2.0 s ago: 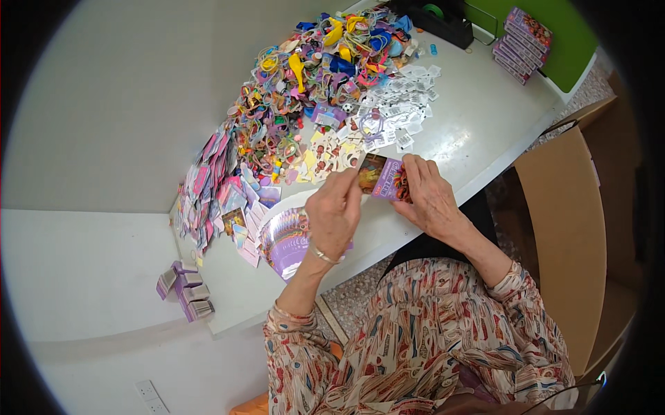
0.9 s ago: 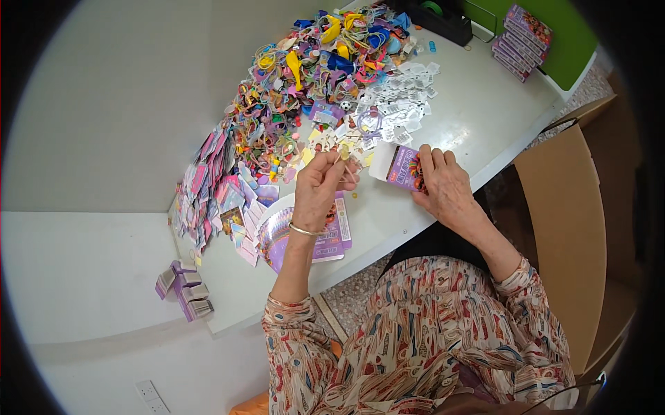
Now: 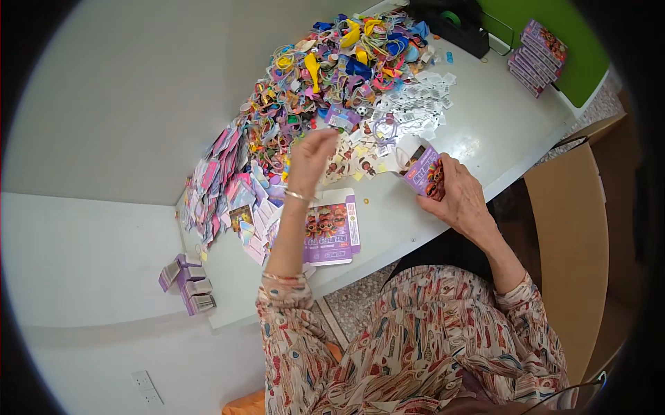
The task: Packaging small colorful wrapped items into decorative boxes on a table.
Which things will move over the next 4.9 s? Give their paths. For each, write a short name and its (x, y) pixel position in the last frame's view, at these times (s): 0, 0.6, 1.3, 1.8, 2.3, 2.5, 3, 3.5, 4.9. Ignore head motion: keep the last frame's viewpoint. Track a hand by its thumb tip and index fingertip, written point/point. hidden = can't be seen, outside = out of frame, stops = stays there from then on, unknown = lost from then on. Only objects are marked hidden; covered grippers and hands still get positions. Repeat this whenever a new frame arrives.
purple cartoon box: (426, 173) (418, 166) (411, 174) (414, 175) (417, 173) (415, 173) (422, 176) (428, 182) (429, 186)
left hand: (331, 142)/(334, 136) (338, 132)/(330, 130) (389, 158)/(386, 152) (397, 158)/(400, 153) (396, 163)/(399, 156) (387, 154)/(389, 146) (412, 173)/(410, 158) (423, 185)/(418, 163) (417, 178)/(417, 168)
right hand: (424, 200)/(440, 160) (416, 194)/(436, 149) (412, 200)/(429, 162) (414, 200)/(431, 166) (414, 199)/(433, 164) (414, 199)/(433, 165) (416, 197)/(434, 146) (424, 200)/(434, 152) (430, 202)/(437, 152)

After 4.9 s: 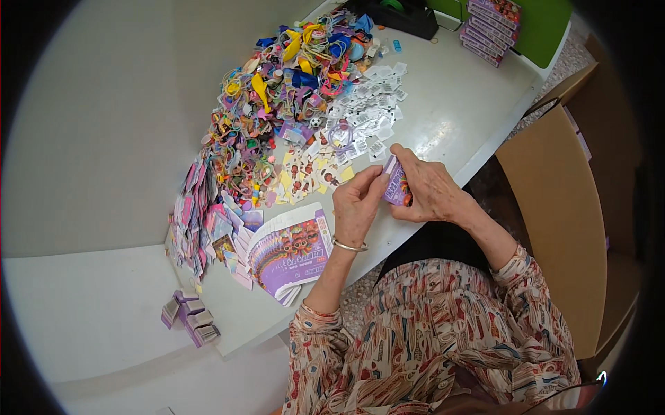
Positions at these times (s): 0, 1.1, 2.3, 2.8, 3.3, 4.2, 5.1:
purple cartoon box: (397, 183) (418, 146) (441, 114) stops
purple cartoon box: (299, 245) (299, 245) (346, 207) (373, 182) (383, 196) (395, 206) (396, 212)
left hand: (382, 178)/(381, 167) (361, 191)/(348, 172) (332, 193)/(324, 201) (357, 197)/(334, 170) (365, 204)/(348, 176) (388, 221)/(378, 178) (367, 206)/(368, 192)
right hand: (400, 200)/(397, 148) (415, 163)/(422, 107) (340, 246)/(359, 186) (378, 211)/(393, 160) (386, 220)/(392, 188) (396, 230)/(390, 205) (399, 234)/(392, 206)

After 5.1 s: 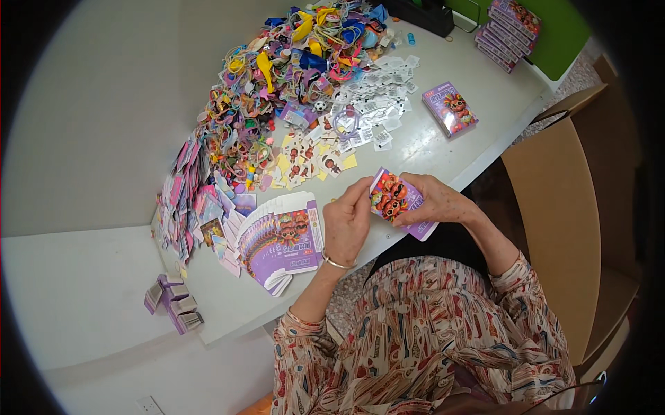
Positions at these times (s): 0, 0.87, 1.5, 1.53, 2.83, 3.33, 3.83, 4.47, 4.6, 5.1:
purple cartoon box: (399, 202) (412, 175) (398, 163) (401, 162) (415, 152) (414, 150) (413, 149) (403, 160) (404, 160) (418, 143)
small white barcode packet: hidden hidden hidden hidden hidden (343, 119) (355, 121) (365, 147) (362, 145) hidden
left hand: (367, 194)/(369, 181) (384, 176)/(385, 168) (321, 153)/(316, 151) (320, 149)/(316, 149) (369, 109)/(365, 105) (344, 115)/(345, 113) (346, 116)/(345, 114) (358, 139)/(357, 142) (352, 136)/(353, 138) (328, 157)/(323, 148)
right hand: (399, 226)/(392, 197) (405, 216)/(411, 139) (408, 189)/(415, 135) (409, 189)/(416, 135) (419, 180)/(434, 132) (420, 178)/(433, 132) (418, 179)/(434, 133) (408, 188)/(422, 142) (407, 189)/(420, 143) (406, 177)/(418, 125)

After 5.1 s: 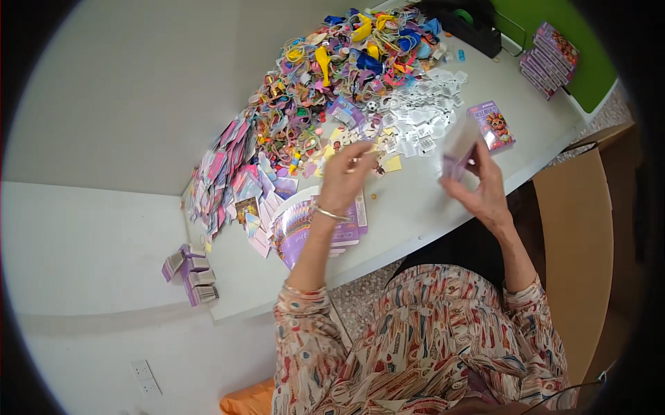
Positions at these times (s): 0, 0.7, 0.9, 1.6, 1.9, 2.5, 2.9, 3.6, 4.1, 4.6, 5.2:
purple cartoon box: (460, 150) (452, 162) (458, 163) (451, 162) (448, 162) (453, 151) (456, 162) (467, 175) (456, 177) (455, 179) (444, 174)
pale green hair tie: hidden hidden hidden hidden (335, 109) (376, 136) (415, 160) (406, 171) (420, 185) (434, 199) (412, 152)
purple and blue packet: (346, 112) (346, 112) (346, 112) (346, 112) (343, 107) (404, 124) (442, 153) (435, 156) (447, 160) (450, 163) (461, 147)
left hand: (373, 154)/(369, 145) (300, 143)/(297, 140) (278, 130)/(276, 130) (336, 116)/(332, 116) (338, 115)/(330, 109) (370, 123)/(367, 122) (416, 150)/(412, 150) (402, 155)/(399, 155) (426, 178)/(430, 162) (431, 186)/(441, 167) (397, 126)/(400, 119)
right hand: (445, 182)/(460, 135) (439, 183)/(456, 139) (443, 183)/(460, 141) (440, 189)/(458, 145) (438, 189)/(457, 144) (446, 159)/(439, 138) (454, 171)/(438, 153) (476, 189)/(443, 162) (459, 191)/(439, 168) (458, 186)/(441, 170) (434, 201)/(455, 153)

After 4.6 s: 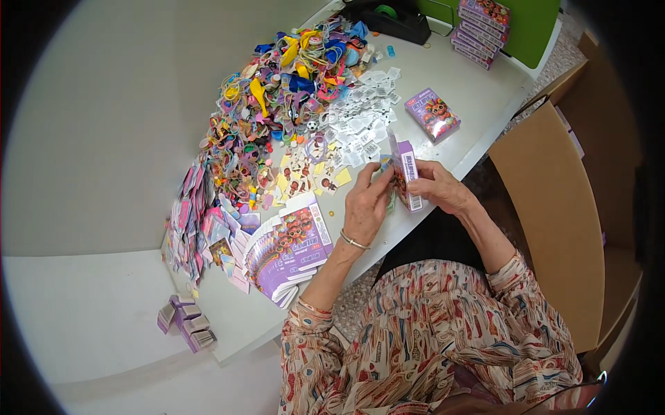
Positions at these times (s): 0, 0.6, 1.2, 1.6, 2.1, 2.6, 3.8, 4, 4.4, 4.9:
purple cartoon box: (406, 176) (395, 174) (399, 168) (416, 183) (418, 180) (421, 177) (398, 189) (400, 189) (401, 185) (404, 182)
pale green hair tie: (391, 201) (351, 164) (391, 178) (412, 186) hidden hidden hidden hidden hidden hidden
purple and blue packet: (387, 165) (397, 146) (407, 140) (392, 161) (387, 164) (389, 167) (369, 191) (373, 190) hidden hidden
left hand: (386, 189)/(391, 168) (330, 143)/(332, 134) (351, 163)/(353, 153) (388, 167)/(393, 160) (399, 172)/(391, 167) (401, 175)/(391, 170) (374, 198)/(375, 183) (372, 196)/(375, 180) (378, 186)/(379, 169) (391, 196)/(379, 176)
right hand: (408, 184)/(392, 171) (391, 203)/(402, 151) (397, 199)/(404, 142) (415, 222)/(402, 156) (419, 219)/(402, 159) (423, 200)/(403, 158) (412, 210)/(403, 163) (411, 209)/(404, 162) (406, 205)/(405, 156) (397, 200)/(406, 154)

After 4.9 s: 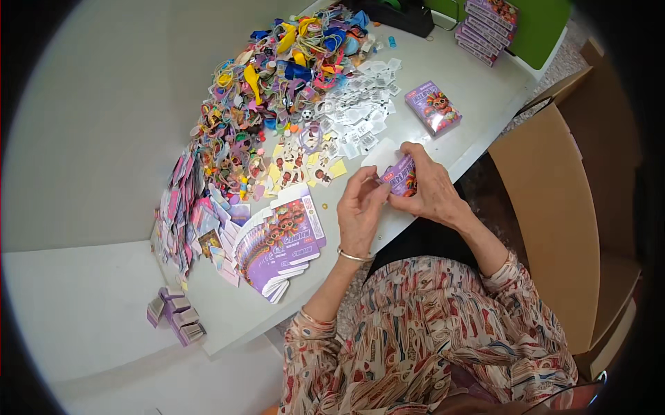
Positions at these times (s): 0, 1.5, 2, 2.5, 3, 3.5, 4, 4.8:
left hand: (387, 190)/(375, 169) (376, 181)/(376, 167) (388, 194)/(380, 167) (381, 189)/(376, 175) (378, 188)/(381, 173) (372, 195)/(379, 177) stops
right hand: (392, 194)/(404, 148) (401, 206)/(403, 164) (400, 205)/(406, 159) (399, 203)/(406, 155) (400, 204)/(407, 154) (403, 206)/(408, 156) stops

